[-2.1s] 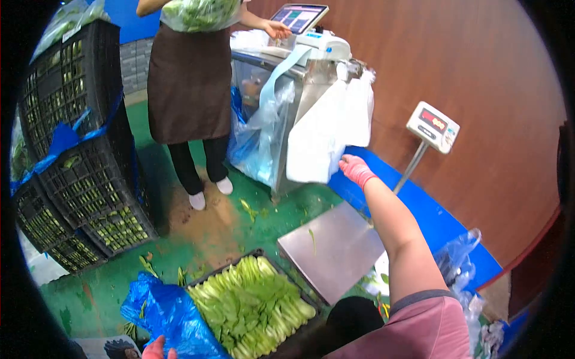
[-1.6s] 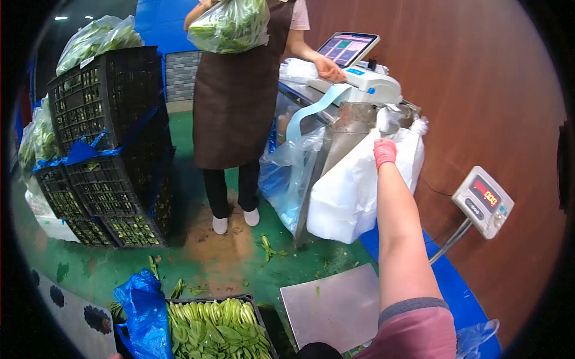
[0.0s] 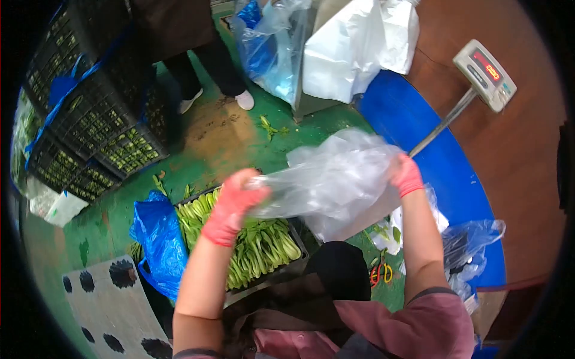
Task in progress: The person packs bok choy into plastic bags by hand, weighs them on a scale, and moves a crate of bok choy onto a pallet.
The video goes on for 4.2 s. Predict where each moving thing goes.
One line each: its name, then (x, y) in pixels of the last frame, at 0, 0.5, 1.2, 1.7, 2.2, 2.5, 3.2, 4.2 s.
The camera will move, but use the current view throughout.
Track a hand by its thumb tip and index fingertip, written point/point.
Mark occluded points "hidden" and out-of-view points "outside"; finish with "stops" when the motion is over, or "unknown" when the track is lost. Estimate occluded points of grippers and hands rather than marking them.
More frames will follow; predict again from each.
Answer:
clear plastic bag: (337, 180) (335, 178) (354, 190) stops
bunch of bok choy: (270, 238) (270, 238) (270, 238) (270, 238) (252, 226) (243, 228) (240, 225) (254, 212)
blue plastic liner: (162, 242) (162, 242) (162, 242) (156, 249) (182, 251) (181, 251) (177, 252) (149, 240)
left hand: (266, 186)/(260, 184) (295, 143)/(295, 123) (203, 196)/(196, 176) (164, 255)/(156, 237) (153, 241)/(146, 236) (162, 241)/(148, 236) (164, 243)/(150, 237) (202, 259)/(180, 228)
right hand: (397, 153)/(391, 153) (383, 143)/(388, 124) (254, 228)/(275, 187) (238, 225)/(267, 204) (237, 224)/(246, 211) (230, 224)/(240, 215) (231, 237)/(243, 213) (252, 212)/(252, 189)

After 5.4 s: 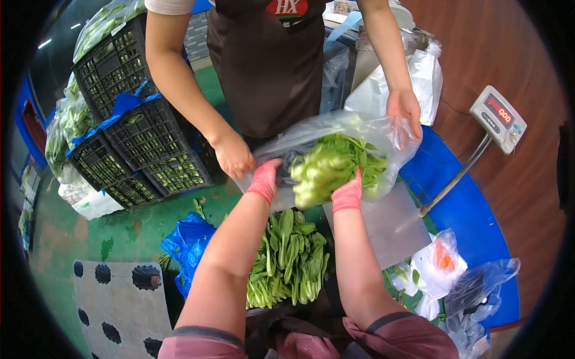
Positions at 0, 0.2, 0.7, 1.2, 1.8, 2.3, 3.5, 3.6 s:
clear plastic bag: (346, 148) (333, 173) (382, 209) stops
bunch of bok choy: (334, 168) (345, 165) (369, 230) (369, 230) (369, 230) (369, 230) hidden hidden
bunch of bok choy: hidden hidden (290, 260) (287, 259) (294, 260) (286, 249) (324, 229) (354, 215)
left hand: (279, 153)/(277, 160) (271, 174)/(275, 174) (280, 237)/(285, 216) (273, 260)/(273, 241) (267, 262)/(268, 239) (254, 244)/(251, 233) (250, 250)/(242, 234) (250, 251)/(239, 228)
right hand: (356, 163)/(345, 154) (355, 151)/(341, 144) (396, 203)/(389, 198) (273, 289)/(300, 260) (292, 282)/(300, 280) (286, 258)/(288, 252) (363, 228)/(355, 208) (389, 210)/(380, 188)

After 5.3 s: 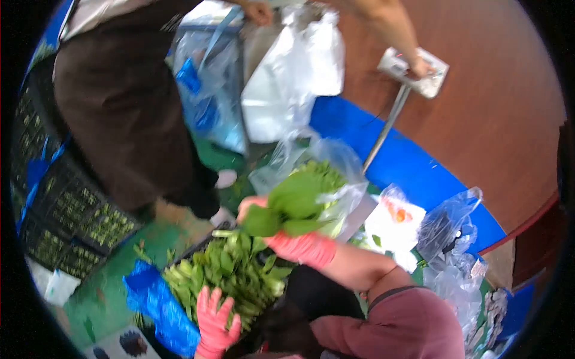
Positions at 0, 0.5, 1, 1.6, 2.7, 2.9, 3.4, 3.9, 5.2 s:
clear plastic bag: hidden hidden hidden (395, 221) (394, 214) (416, 202) (328, 167) (255, 211) (220, 178)
single bok choy leaf: (376, 241) (376, 241) (376, 241) (376, 241) (413, 218) (447, 193) (295, 220) (268, 224) (100, 239)
left hand: (238, 319)/(232, 302) (197, 303)/(186, 292) (243, 296)/(231, 278) (249, 277)/(239, 262) (265, 258)/(261, 243) (266, 253)/(263, 237) (276, 195)/(278, 194) (263, 213)/(264, 215) (98, 244)/(103, 239)
right hand: (264, 215)/(251, 205) (244, 276)/(237, 250) (301, 253)/(295, 238) (370, 252)/(374, 250) (412, 212)/(413, 216) (444, 190)/(440, 191) (292, 204)/(303, 205) (265, 210)/(275, 222) (289, 131)/(285, 129)

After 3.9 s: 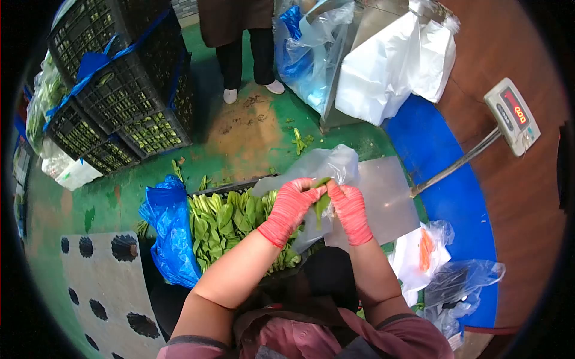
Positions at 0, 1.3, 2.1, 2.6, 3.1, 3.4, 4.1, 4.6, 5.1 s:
clear plastic bag: (314, 180) (294, 131) (332, 149) (282, 111) (219, 127) (173, 132) (184, 160) (233, 151) (212, 133)
bunch of bok choy: hidden (254, 235) (254, 235) (254, 235) (254, 235) (237, 238) (256, 236) (241, 232) (260, 226)
single bok choy leaf: (322, 199) (138, 144) hidden hidden hidden hidden hidden hidden hidden
left hand: (324, 187)/(324, 189) (134, 149)/(142, 145) (224, 123)/(223, 119) (187, 169)/(186, 160) (150, 115)/(164, 104) (112, 163)/(128, 119) (120, 199)/(128, 155) (178, 131)/(181, 102) (186, 160)/(186, 154)
right hand: (327, 184)/(329, 201) (382, 116)/(378, 113) (421, 130)/(422, 131) (354, 158)/(351, 140) (278, 223)/(296, 205) (215, 238)/(246, 218) (241, 211)/(234, 212) (248, 216)/(244, 209) (255, 237)/(266, 202)

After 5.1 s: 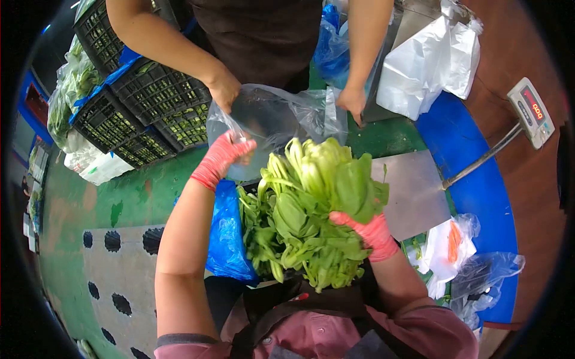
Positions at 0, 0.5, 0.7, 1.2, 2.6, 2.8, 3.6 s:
clear plastic bag: (274, 121) (281, 115) (272, 121) (318, 118) (429, 181) stops
bunch of bok choy: (323, 211) (253, 197) (260, 183) (325, 132) (417, 185) stops
black crate of bok choy: (274, 233) (274, 233) (274, 233) (274, 233) (274, 233) (274, 233) (287, 228)
left hand: (252, 145)/(249, 140) (208, 178)/(219, 165) (192, 197)/(201, 190) (240, 176)/(250, 164) (276, 271)/(273, 269) (261, 227)/(263, 224) (206, 224)/(214, 234)
right hand: (336, 215)/(342, 183) (303, 159)/(275, 151) (305, 146)/(280, 135) (314, 142)/(330, 145) (302, 229)/(299, 213) (281, 215)/(290, 206) (333, 209)/(334, 204)

